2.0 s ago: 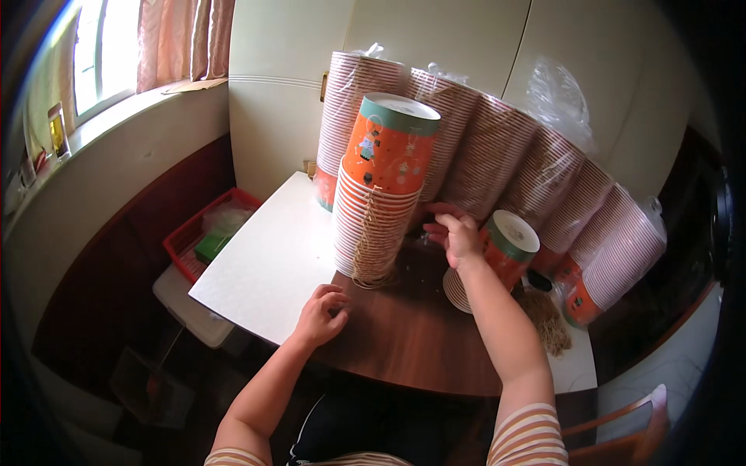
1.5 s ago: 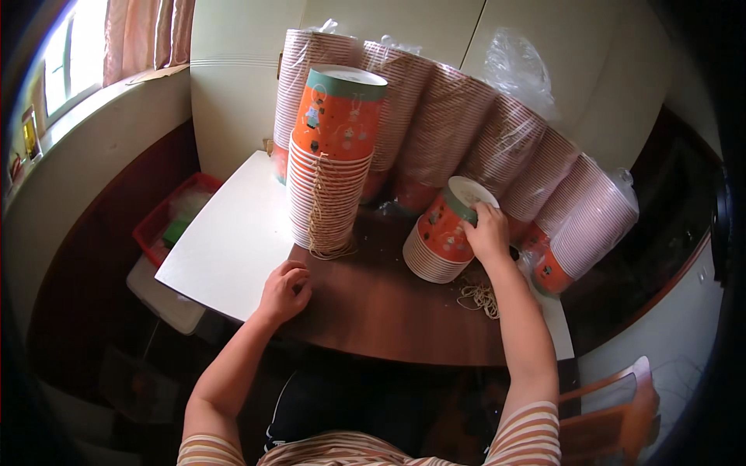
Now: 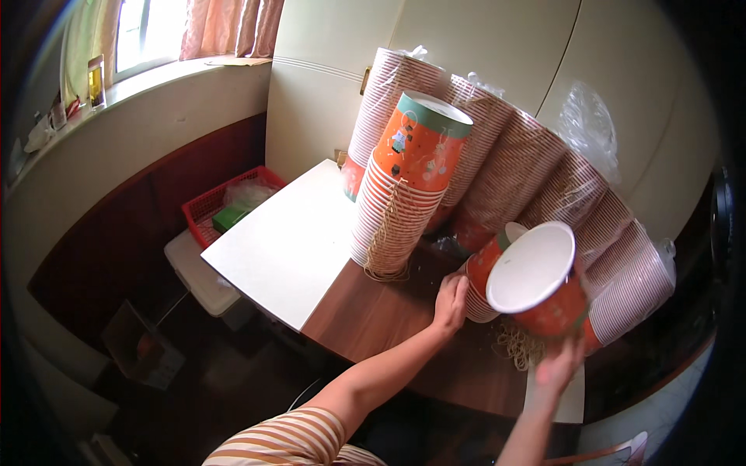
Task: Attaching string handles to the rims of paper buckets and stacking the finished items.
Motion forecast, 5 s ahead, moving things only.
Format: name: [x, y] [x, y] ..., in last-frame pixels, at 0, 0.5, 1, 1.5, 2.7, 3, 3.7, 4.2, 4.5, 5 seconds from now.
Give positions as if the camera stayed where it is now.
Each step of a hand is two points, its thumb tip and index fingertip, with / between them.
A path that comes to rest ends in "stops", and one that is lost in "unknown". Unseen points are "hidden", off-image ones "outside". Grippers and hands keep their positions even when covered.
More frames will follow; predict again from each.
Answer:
orange paper bucket with white inside: [541, 283] [456, 327] [450, 328] stops
piece of tan string: hidden hidden hidden [496, 340] [470, 379] [454, 397] [461, 388] [459, 394] [448, 402] [454, 398]
left hand: [466, 281]/[466, 276] [422, 295]/[428, 283] [403, 282]/[408, 285] [395, 297]/[398, 295] [431, 410]/[435, 406] [418, 411]/[418, 414] [415, 414]/[417, 424] [403, 415]/[405, 423] [398, 410]/[400, 416] [400, 423]/[400, 430]
right hand: [573, 332]/[576, 320] [466, 375]/[453, 370] [515, 353]/[515, 353] [500, 345]/[500, 346] [458, 394]/[457, 395] [509, 361]/[510, 358] [411, 429]/[416, 398] [431, 408]/[430, 408] [480, 419]/[484, 421] [470, 438]/[487, 444]

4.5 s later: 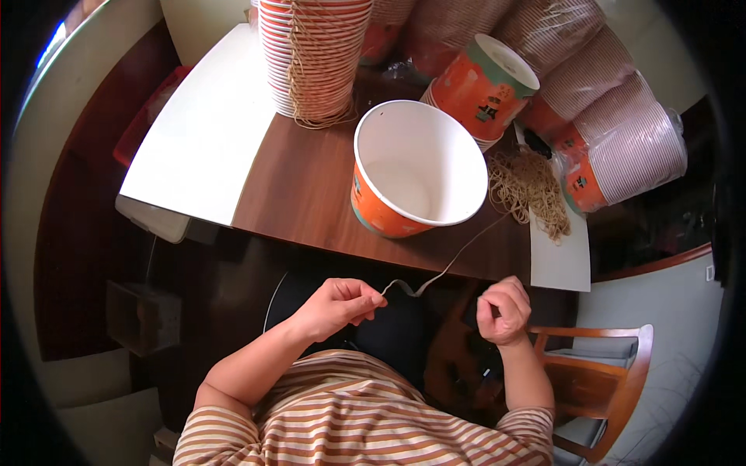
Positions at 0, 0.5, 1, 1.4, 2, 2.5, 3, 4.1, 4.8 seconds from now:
piece of tan string: [438, 276] [445, 268] [447, 267] [446, 265] [447, 267] [442, 272] [444, 271] [462, 223] [392, 120]
left hand: [378, 297]/[382, 303] [386, 311]/[388, 319] [392, 312]/[396, 319] [388, 312]/[392, 318] [391, 318]/[395, 324] [377, 305]/[378, 314] [373, 310]/[371, 311] [360, 196]/[363, 189] [364, 113]/[370, 117]
right hand: [482, 294]/[487, 298] [474, 300]/[492, 305] [472, 301]/[491, 306] [465, 295]/[491, 300] [394, 328]/[396, 291] [386, 314]/[386, 302] [385, 312]/[388, 307] [451, 239]/[455, 237] [393, 120]/[394, 127]

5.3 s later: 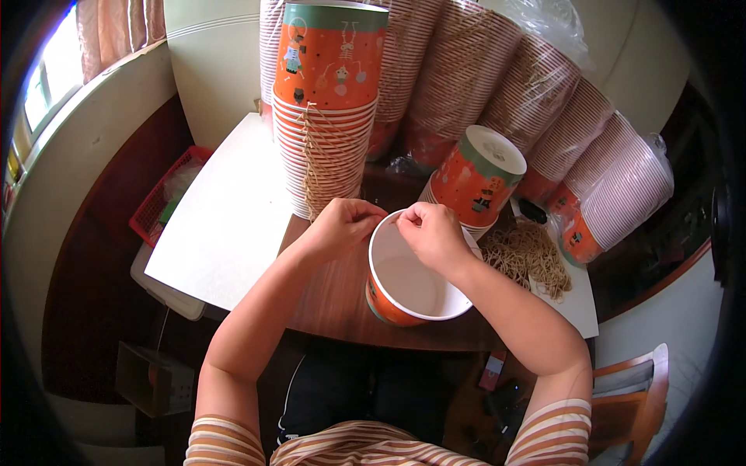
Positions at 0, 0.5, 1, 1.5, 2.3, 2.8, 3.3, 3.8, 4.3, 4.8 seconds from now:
orange paper bucket with white inside: [417, 268] [418, 270] [422, 261] [426, 267] [423, 267] [413, 267] [378, 249] [341, 251] stops
piece of tan string: [395, 223] [390, 228] [392, 239] [399, 306] [379, 322] [376, 315] [363, 312] stops
left hand: [382, 218]/[388, 219] [381, 224]/[387, 226] [361, 243]/[363, 249] [362, 304]/[365, 309] [367, 353]/[368, 341] [365, 328]/[370, 316] [357, 323]/[357, 325] [353, 320]/[354, 324] [355, 328]/[354, 315] [354, 330]/[354, 319]
right hand: [402, 220]/[405, 225] [396, 224]/[399, 229] [405, 246]/[399, 230] [402, 350]/[396, 342] [380, 342]/[382, 335] [382, 346]/[386, 341] [373, 311]/[376, 306] [363, 318]/[356, 311] [372, 316]/[362, 309] [370, 319]/[359, 313]

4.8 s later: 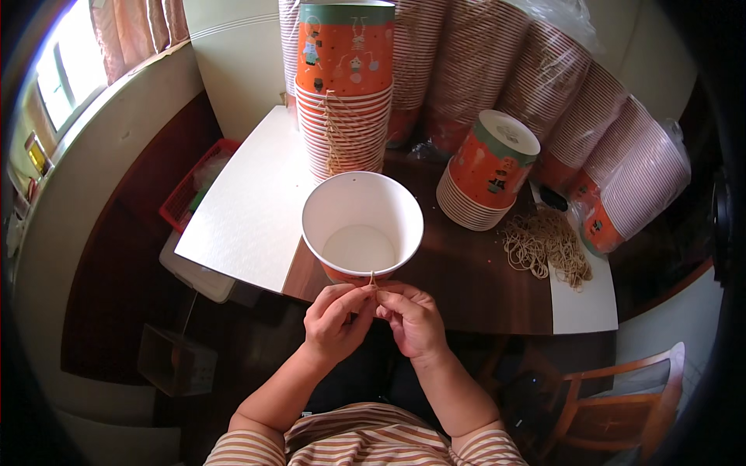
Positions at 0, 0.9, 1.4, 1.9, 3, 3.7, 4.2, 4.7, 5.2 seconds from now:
piece of tan string: [373, 284] [369, 292] [367, 285] [367, 282] [369, 283] [370, 285] [372, 287] [368, 298] [372, 302]
left hand: [370, 303]/[369, 290] [357, 303]/[358, 299] [370, 301]/[365, 281] [362, 290]/[361, 286] [361, 293]/[366, 291] [361, 302]/[366, 302] [362, 309]/[363, 313] [362, 324]/[360, 329] [368, 328]/[368, 334]
right hand: [385, 292]/[374, 286] [378, 285]/[371, 279] [381, 283]/[373, 281] [389, 276]/[383, 275] [379, 281]/[375, 282] [383, 286]/[377, 284] [368, 293]/[365, 292] [373, 260]/[368, 266] [375, 255]/[374, 264]

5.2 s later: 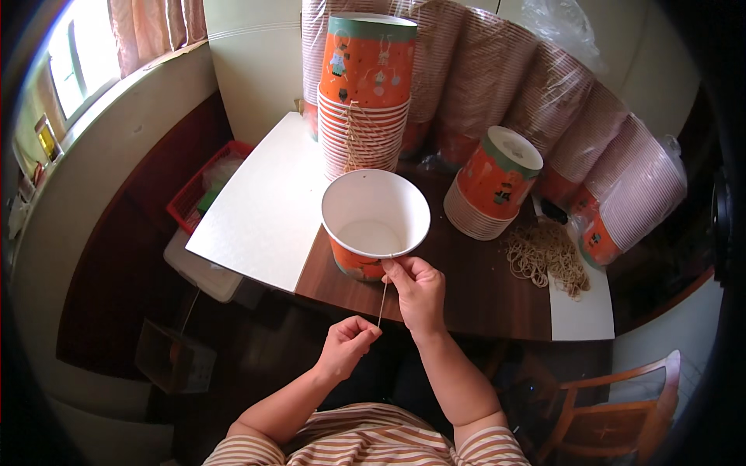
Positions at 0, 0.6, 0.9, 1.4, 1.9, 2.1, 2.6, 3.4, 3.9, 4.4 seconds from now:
orange paper bucket with white inside: [374, 224] [409, 228] stops
piece of tan string: [382, 303] [425, 306] [439, 311] [438, 304] [432, 315] [430, 309] [433, 306] [431, 298] [434, 275] [442, 274]
left hand: [377, 329]/[376, 334] [357, 351]/[380, 364] [358, 329]/[386, 354] [376, 351]/[384, 359] [385, 344]/[390, 354] [377, 333]/[385, 344] [383, 341]/[386, 345] [371, 338]/[378, 327] [344, 217]/[348, 207] [352, 210]/[357, 203]
right hand: [388, 258]/[386, 267] [364, 381]/[364, 338] [390, 354]/[392, 349] [416, 338]/[419, 337] [392, 353]/[385, 334] [394, 342]/[392, 334] [395, 344]/[396, 338] [395, 334]/[395, 326] [385, 207]/[387, 211] [377, 203]/[380, 206]

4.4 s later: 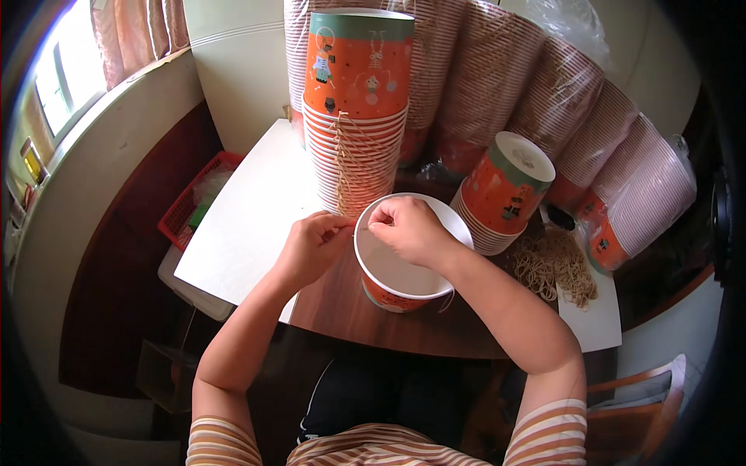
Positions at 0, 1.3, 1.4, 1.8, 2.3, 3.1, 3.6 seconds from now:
orange paper bucket with white inside: [410, 252] [416, 265] [418, 269] [420, 282] [421, 288] [421, 292] [412, 294]
piece of tan string: [448, 302] [362, 258] [369, 291] [412, 324] [404, 335] [458, 283] [426, 315]
left hand: [348, 234]/[353, 225] [356, 265]/[355, 264] [359, 289]/[361, 290] [365, 359]/[369, 364] [394, 341]/[398, 327] [382, 341]/[380, 335] [365, 354]/[368, 354]
right hand: [375, 226]/[379, 228] [366, 269]/[366, 258] [381, 312]/[378, 276] [437, 343]/[436, 322] [411, 334]/[409, 327] [403, 332]/[400, 321] [395, 364]/[397, 360]

